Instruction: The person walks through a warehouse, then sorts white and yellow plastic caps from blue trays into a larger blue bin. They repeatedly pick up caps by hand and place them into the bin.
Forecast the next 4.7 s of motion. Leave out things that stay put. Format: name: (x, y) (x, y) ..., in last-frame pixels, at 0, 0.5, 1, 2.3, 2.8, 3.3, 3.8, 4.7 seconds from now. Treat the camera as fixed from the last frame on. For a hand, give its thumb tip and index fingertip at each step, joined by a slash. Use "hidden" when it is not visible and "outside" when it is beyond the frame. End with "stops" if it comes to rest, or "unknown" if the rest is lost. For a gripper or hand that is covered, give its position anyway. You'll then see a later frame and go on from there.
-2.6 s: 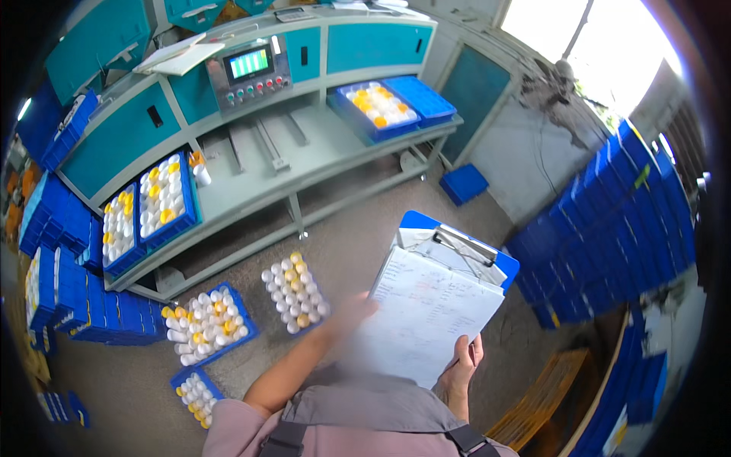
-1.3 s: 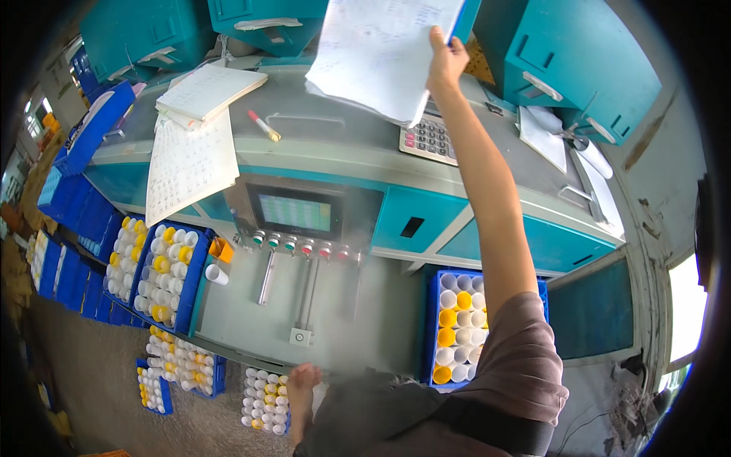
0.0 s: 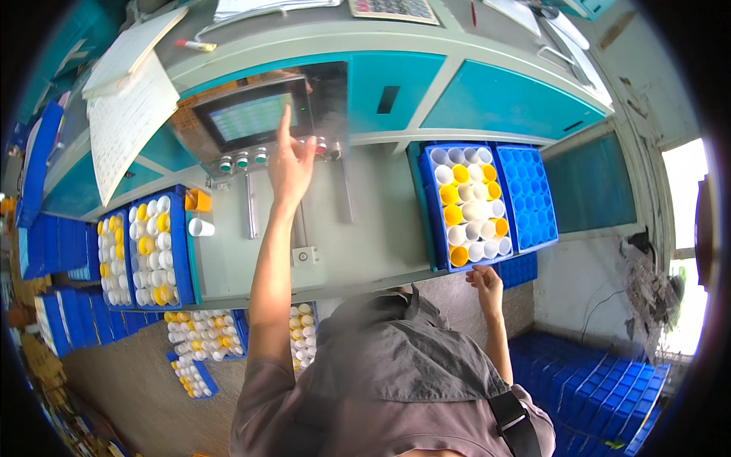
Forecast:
blue tray of white and yellow cups: (468, 206) (468, 206) (469, 206) (463, 245) (465, 206) (480, 179) stops
empty blue tray with round holes: (516, 270) (516, 270) (516, 270) (516, 270) (516, 270) (453, 147) (425, 170) (490, 201)
left hand: (315, 140)/(285, 109) (336, 189)/(331, 192) (314, 214)/(303, 201) (409, 174)/(407, 176) (433, 145)/(427, 146) (442, 148)/(440, 152) (412, 163)/(406, 165) (472, 206)/(465, 209)
right hand: (476, 272)/(473, 267) (474, 273)/(469, 276) (496, 252)/(482, 252) (448, 274)/(445, 281) (451, 235)/(450, 237) (448, 220)/(446, 223) (466, 230)/(465, 231) (646, 188)/(648, 195)

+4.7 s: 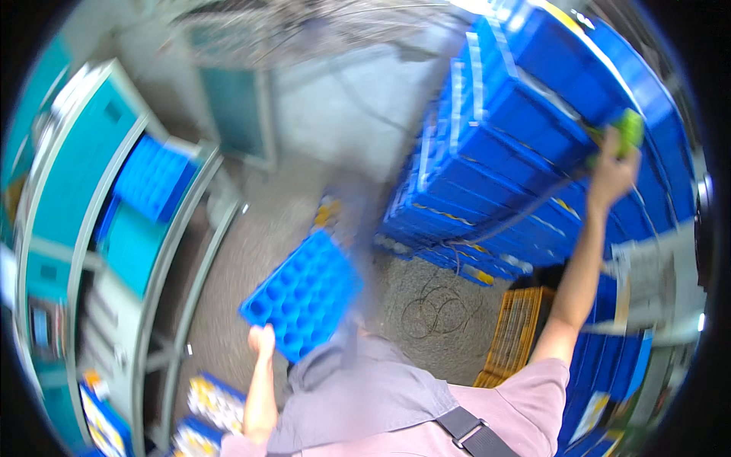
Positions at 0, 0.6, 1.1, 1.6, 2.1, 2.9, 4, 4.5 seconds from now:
empty blue tray with round holes: (303, 295) (321, 364) (348, 386) (387, 400) (380, 409) (366, 406) (317, 405) (264, 411)
green air blow gun: (627, 133) (362, 389) (407, 371) (448, 354) (419, 392) (409, 415) (400, 384) (329, 415)
left hand: (268, 326)/(264, 331) (295, 375)/(293, 375) (310, 395)/(305, 398) (339, 417)/(332, 419) (339, 421)/(331, 422) (329, 420)/(324, 418) (303, 436)/(305, 439) (261, 433)/(265, 433)
right hand: (610, 126)/(617, 138) (366, 397)/(373, 385) (409, 379)/(417, 369) (449, 364)/(454, 352) (424, 401)/(428, 387) (418, 420)/(420, 409) (406, 391)/(407, 375) (339, 425)/(333, 405)

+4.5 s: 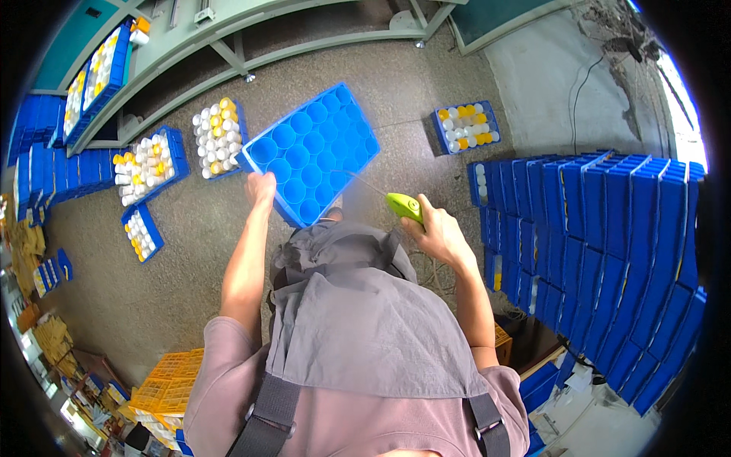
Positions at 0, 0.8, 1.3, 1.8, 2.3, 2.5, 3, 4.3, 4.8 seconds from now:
empty blue tray with round holes: (311, 154) (302, 72) outside outside stops
green air blow gun: (404, 207) (441, 67) (458, 100) (435, 89) (459, 72) (442, 61) (455, 90) hidden hidden
left hand: (267, 176)/(268, 181) (242, 89)/(236, 93) (321, 25)/(322, 33) outside outside outside outside (334, 124)/(333, 126) (265, 282)/(267, 281)
right hand: (406, 223)/(418, 202) (444, 74)/(454, 63) (456, 106)/(463, 106) (427, 90)/(433, 95) (449, 75)/(453, 73) (430, 63)/(436, 63) (445, 83)/(459, 93) (423, 108)/(423, 95) (346, 127)/(352, 126)

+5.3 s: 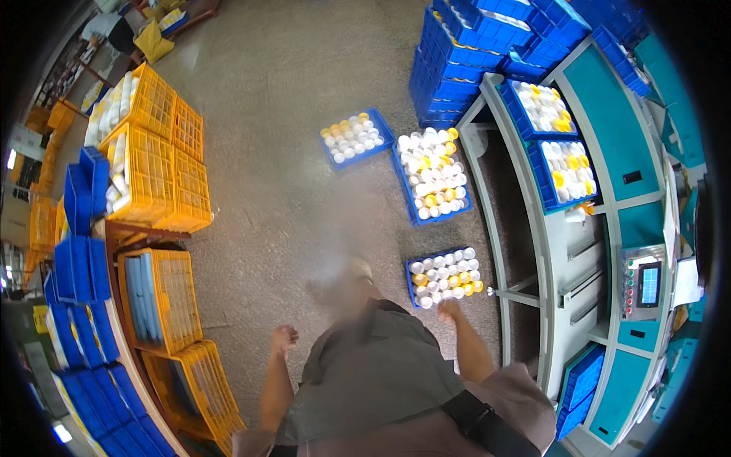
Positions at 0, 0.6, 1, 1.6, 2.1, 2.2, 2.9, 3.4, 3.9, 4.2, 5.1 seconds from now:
pair of white cups: hidden hidden hidden (521, 93) (518, 98) (520, 98) (457, 174) (456, 202) (467, 173) stops
pair of white cups: hidden hidden hidden (533, 119) (531, 121) (533, 119) (446, 219) (436, 211) hidden hidden hidden
pair of white cups: hidden hidden hidden (548, 159) (548, 159) (548, 159) (548, 159) (548, 159) (548, 159) (546, 160) (459, 182)
pair of yellow and white cups: hidden hidden (558, 189) (558, 189) (558, 189) (558, 189) (558, 189) (558, 189) (558, 189) (555, 190) (440, 215)
left hand: (290, 324)/(293, 325) (259, 211)/(262, 214) (317, 149)/(316, 153) (449, 118)/(447, 117) (516, 98)/(513, 95) (519, 94)/(515, 92) (459, 175)/(458, 173) (458, 200)/(458, 201) (531, 160)/(536, 153) (546, 162)/(542, 156) (458, 182)/(457, 178)
right hand: (435, 309)/(438, 309) (402, 206)/(404, 208) (463, 230)/(462, 233) (519, 155)/(522, 153) (517, 118)/(524, 126) (522, 118)/(528, 125) (442, 220)/(441, 222) (428, 206)/(433, 212) (518, 195)/(531, 197) (540, 189)/(549, 191) (429, 214)/(427, 221)

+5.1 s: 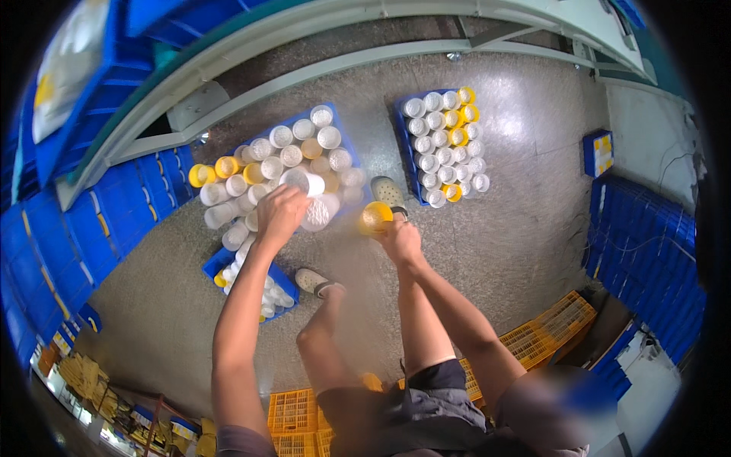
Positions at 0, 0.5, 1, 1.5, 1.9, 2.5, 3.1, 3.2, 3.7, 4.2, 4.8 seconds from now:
pair of white cups: (308, 197) (300, 142) (304, 135) hidden hidden hidden hidden hidden hidden hidden hidden
pair of yellow and white cups: (378, 221) (339, 182) (324, 175) stops
small bunch of white cups: hidden hidden hidden (225, 275) (229, 277) (233, 274) (221, 286) (215, 294) (317, 251) (320, 217) (327, 195)
left hand: (309, 199)/(302, 203) (297, 146)/(294, 146) (298, 140)/(299, 138) (294, 262)/(289, 259) (333, 353)/(329, 352) (335, 362)/(331, 361) (324, 361)/(323, 360) (325, 360)/(325, 359) (341, 350)/(340, 350) (349, 344)/(347, 345) (353, 327)/(351, 329)
right hand: (373, 232)/(384, 230) (328, 199)/(331, 193) (321, 203)/(323, 189) (316, 256)/(313, 251) (257, 262)/(259, 261) (257, 252)/(257, 250) (243, 281)/(250, 268) (248, 289)/(254, 274) (362, 234)/(366, 231) (353, 208)/(352, 205) (350, 188)/(351, 178)

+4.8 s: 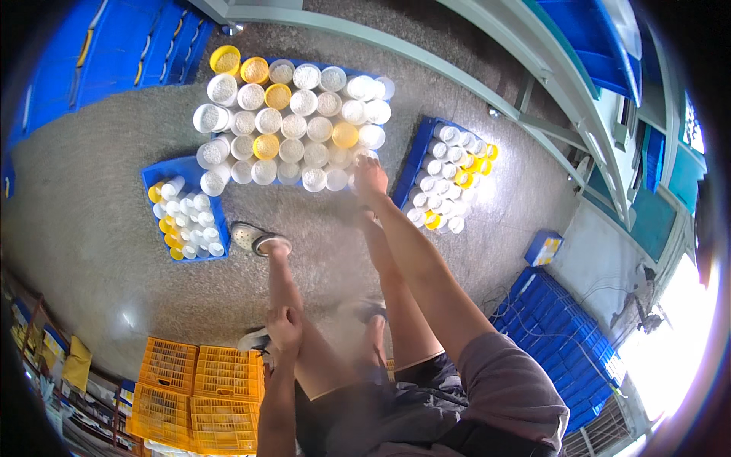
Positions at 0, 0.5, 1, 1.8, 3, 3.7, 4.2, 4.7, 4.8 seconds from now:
large bunch of white and yellow cups: hidden outside outside (668, 101) (280, 137) (274, 134) (271, 134) stops
left hand: (293, 310)/(290, 311) (311, 238)/(293, 216) unknown
right hand: (355, 168)/(360, 159) (438, 190)/(439, 179) unknown

